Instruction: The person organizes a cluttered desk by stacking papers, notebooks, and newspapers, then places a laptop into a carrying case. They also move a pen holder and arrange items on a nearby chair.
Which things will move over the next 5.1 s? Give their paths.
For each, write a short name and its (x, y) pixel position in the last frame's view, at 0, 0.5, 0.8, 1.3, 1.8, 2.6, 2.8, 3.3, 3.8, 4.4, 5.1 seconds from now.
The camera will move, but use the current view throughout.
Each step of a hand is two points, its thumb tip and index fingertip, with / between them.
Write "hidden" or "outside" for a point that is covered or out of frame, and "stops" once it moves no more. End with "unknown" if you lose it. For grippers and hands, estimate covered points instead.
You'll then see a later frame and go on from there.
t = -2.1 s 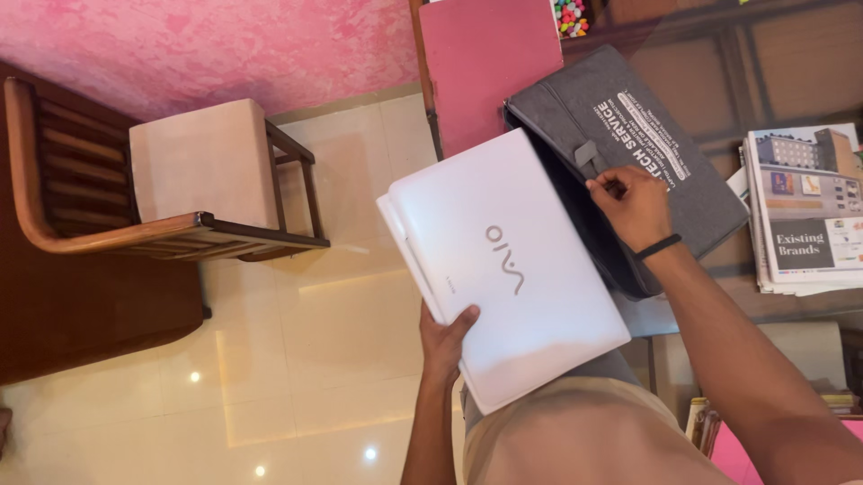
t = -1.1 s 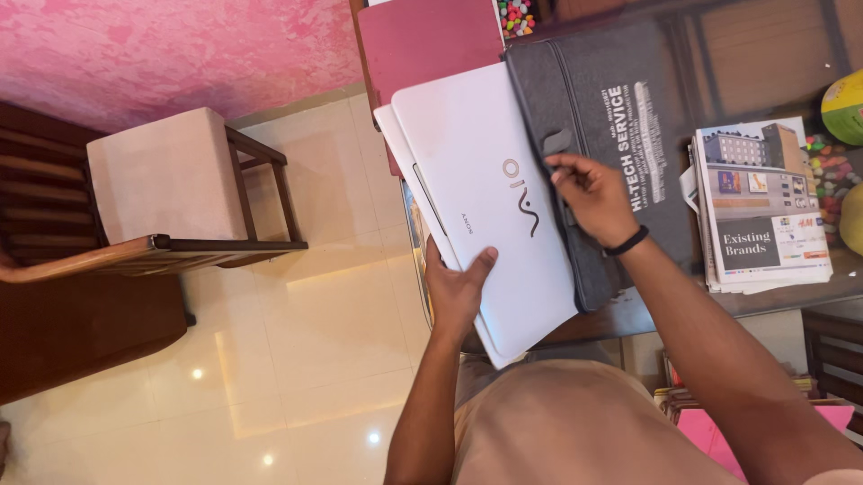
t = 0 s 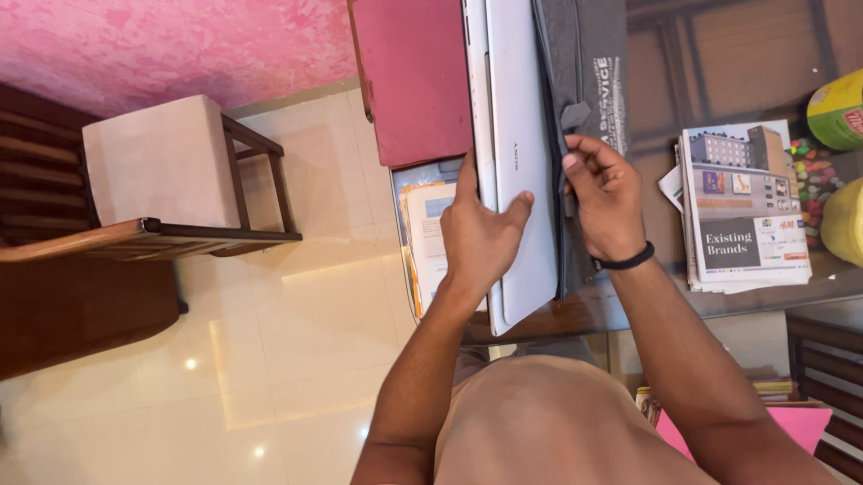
white VAIO laptop: (519, 159) (587, 128) (675, 107) (678, 113) (653, 132) (571, 150) (594, 122) (653, 138) (615, 127) (631, 137) (494, 206)
grey laptop carrying case: (588, 115) (625, 93) (603, 76) (622, 68) (601, 82) (623, 101) (631, 114) (573, 98) (573, 93) (585, 123) (590, 137)
left hand: (525, 197)/(474, 143) (599, 164)/(544, 104) (716, 156)/(654, 67) (730, 150)/(666, 59) (621, 140)/(603, 126) (551, 163)/(553, 153) (558, 134)/(554, 121) (557, 121)/(558, 111) (572, 127)/(570, 111) (558, 128)/(562, 117) (489, 228)/(486, 215)
right hand: (567, 159)/(564, 141) (622, 132)/(610, 113) (682, 106)/(663, 96) (689, 91)/(660, 91) (672, 120)/(649, 116) (621, 122)/(616, 112) (652, 99)/(641, 88) (676, 131)/(669, 114) (649, 111)/(640, 100) (681, 137)/(672, 114) (553, 181)/(539, 160)

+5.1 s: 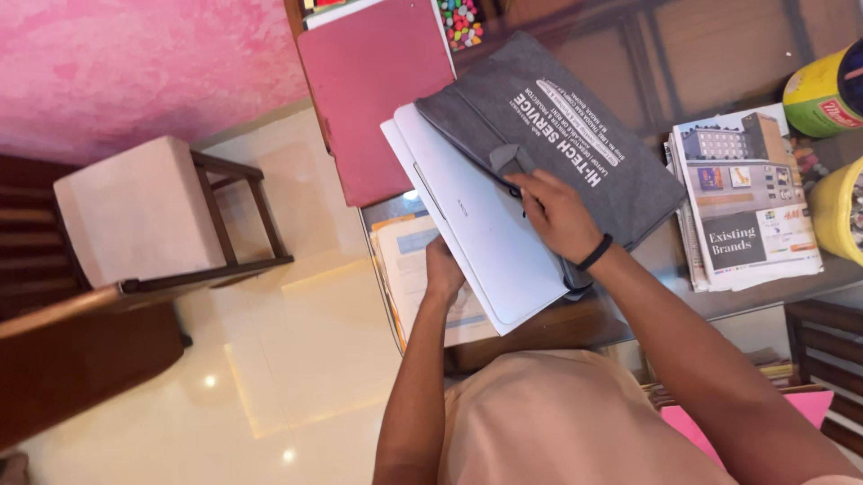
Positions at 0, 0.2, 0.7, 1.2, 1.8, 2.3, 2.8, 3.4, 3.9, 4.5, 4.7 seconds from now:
white VAIO laptop: (475, 222) (472, 229) (469, 242) (473, 243) (489, 237) (491, 242) (491, 238) (492, 222) (491, 223) (494, 233) (455, 258)
grey laptop carrying case: (560, 145) (568, 158) (549, 177) (555, 173) (568, 157) (572, 151) (587, 160) (592, 171) (591, 167) (593, 156) (583, 159)
left hand: (474, 243)/(469, 230) (453, 260)/(456, 244) (486, 322)/(484, 321) (505, 308)/(499, 305) (518, 303)/(513, 305) (516, 310)/(511, 310) (505, 303)/(508, 304) (507, 289)/(511, 290) (505, 293)/(504, 283) (460, 309)/(445, 286) (411, 340)/(404, 317)
right hand: (526, 196)/(509, 177) (512, 231)/(506, 212) (550, 306)/(567, 291) (569, 297)/(574, 291) (624, 263)/(642, 261) (659, 251)/(665, 248) (657, 271)/(662, 271) (631, 278)/(639, 280) (632, 271)/(644, 273) (655, 256)/(657, 253) (613, 265)/(625, 254)

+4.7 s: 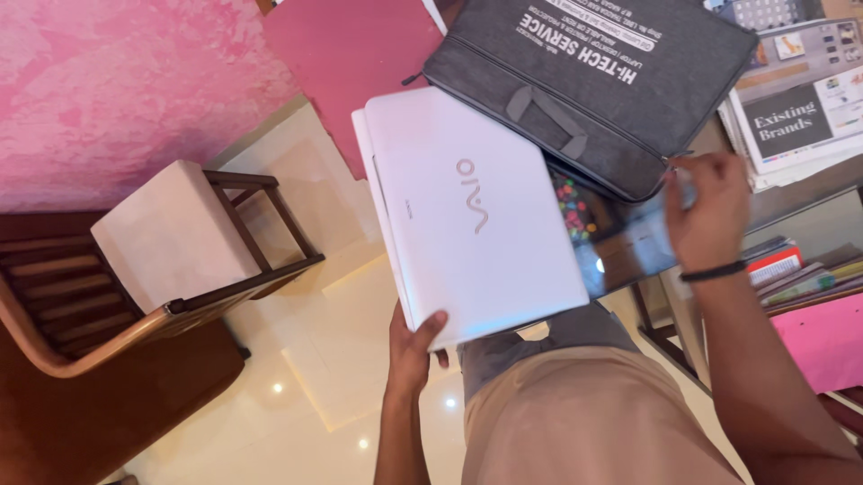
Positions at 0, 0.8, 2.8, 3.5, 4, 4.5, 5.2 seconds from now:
white VAIO laptop: (472, 216) (527, 105) outside outside outside outside outside
grey laptop carrying case: (593, 74) hidden outside outside outside outside outside
left hand: (442, 309)/(431, 288) (550, 252)/(537, 232) unknown
right hand: (649, 187)/(662, 171) (593, 91)/(616, 46) outside outside outside outside (804, 255)/(817, 236)

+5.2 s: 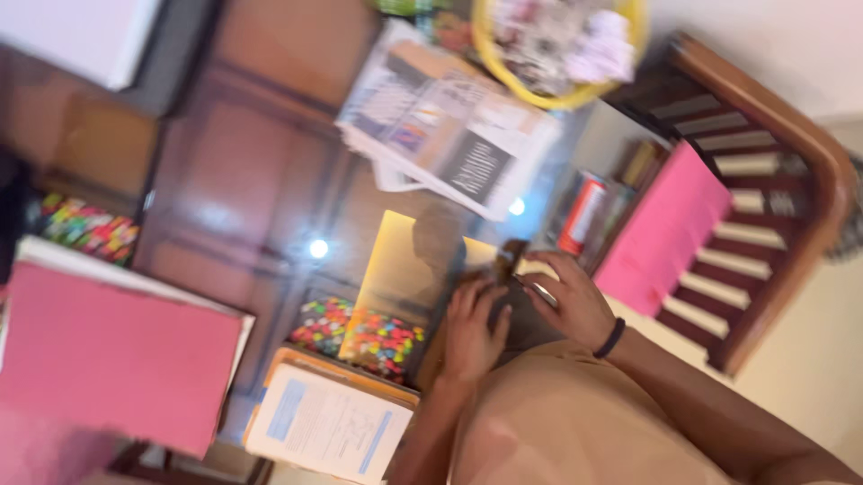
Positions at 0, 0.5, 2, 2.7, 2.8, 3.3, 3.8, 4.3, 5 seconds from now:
bright pink file folder: (663, 229) (663, 229) (708, 216) (597, 244) (510, 256) (337, 341) (160, 333) (164, 320) (138, 355)
left hand: (506, 308)/(501, 287) (658, 287)/(653, 256) (689, 260)/(675, 238) (567, 321)/(553, 296) (502, 353)/(484, 333) (324, 462)/(299, 448) (159, 421)/(128, 437) (108, 386)/(71, 410) (392, 385)/(374, 363)
right hand: (530, 291)/(526, 275) (700, 283)/(708, 272) (724, 229)/(715, 221) (603, 291)/(582, 278) (522, 324)/(500, 313) (366, 369)/(346, 324) (169, 328)/(139, 301) (152, 304)/(125, 268) (443, 333)/(437, 323)

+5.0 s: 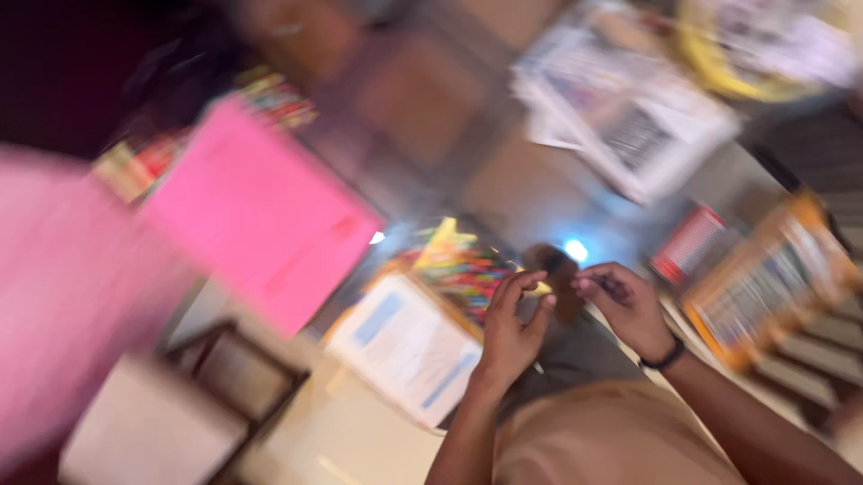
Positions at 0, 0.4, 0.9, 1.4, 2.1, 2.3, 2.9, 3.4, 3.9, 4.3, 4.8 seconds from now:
folded Hindi newspaper: (769, 283) (769, 283) (803, 315) (818, 330) (693, 322) (630, 309) (587, 115) (694, 142) stops
yellow-green booklet: hidden hidden hidden hidden (737, 315) (737, 315) (737, 315) (737, 315) (755, 329) (761, 336) (645, 347)
left hand: (546, 299)/(535, 275) (719, 355)/(716, 338) (792, 345)/(777, 305) (783, 341)/(770, 312) (660, 365)/(643, 337) (596, 356)/(574, 333) (593, 159)/(559, 159) (695, 313)/(690, 301) (782, 339)/(772, 309) (785, 336)/(785, 320) (630, 362)/(619, 344)
right hand: (584, 281)/(579, 271) (793, 361)/(791, 355) (777, 340)/(787, 341) (804, 352)/(805, 357) (712, 350)/(705, 332) (651, 335)/(646, 312) (637, 140)/(647, 106) (768, 319)/(770, 310) (783, 344)/(789, 341) (769, 352)/(775, 343) (689, 356)/(676, 337)

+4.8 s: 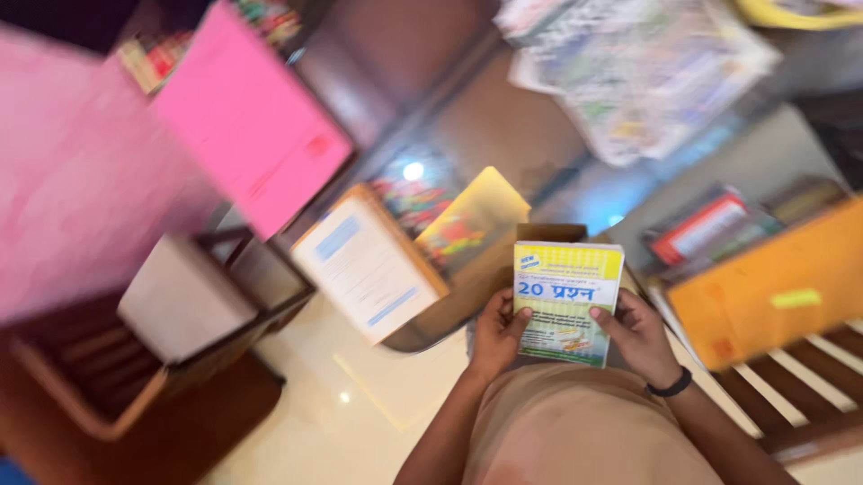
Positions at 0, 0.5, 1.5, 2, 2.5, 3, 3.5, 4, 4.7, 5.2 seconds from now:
yellow-green booklet: (566, 303) (429, 225) (450, 225) (450, 225) (450, 225) hidden hidden hidden hidden hidden
bundle of booklets with yellow-green cover: (721, 247) (721, 247) (748, 262) (786, 241) (610, 331) (455, 249) (455, 242) (427, 236) (513, 274) (513, 274)
orange file folder: (769, 290) (769, 290) (809, 305) (831, 289) (775, 307) (775, 307) (775, 307) (775, 307) (810, 319) (827, 328)
left hand: (530, 309)/(526, 290) (425, 269)/(406, 246) (727, 276)/(719, 256) (775, 258)/(775, 238) (581, 333)/(515, 293) (430, 282)/(398, 257) (430, 262)/(401, 246) (459, 282)/(428, 255) (742, 317)/(733, 287) (757, 323)/(757, 298)
right hand: (595, 315)/(591, 295) (441, 227)/(444, 192) (813, 251)/(801, 227) (844, 233)/(823, 219) (692, 337)/(686, 316) (514, 258)/(511, 239) (502, 245)/(509, 227) (471, 263)/(458, 232) (759, 354)/(793, 350) (799, 358)/(836, 364)

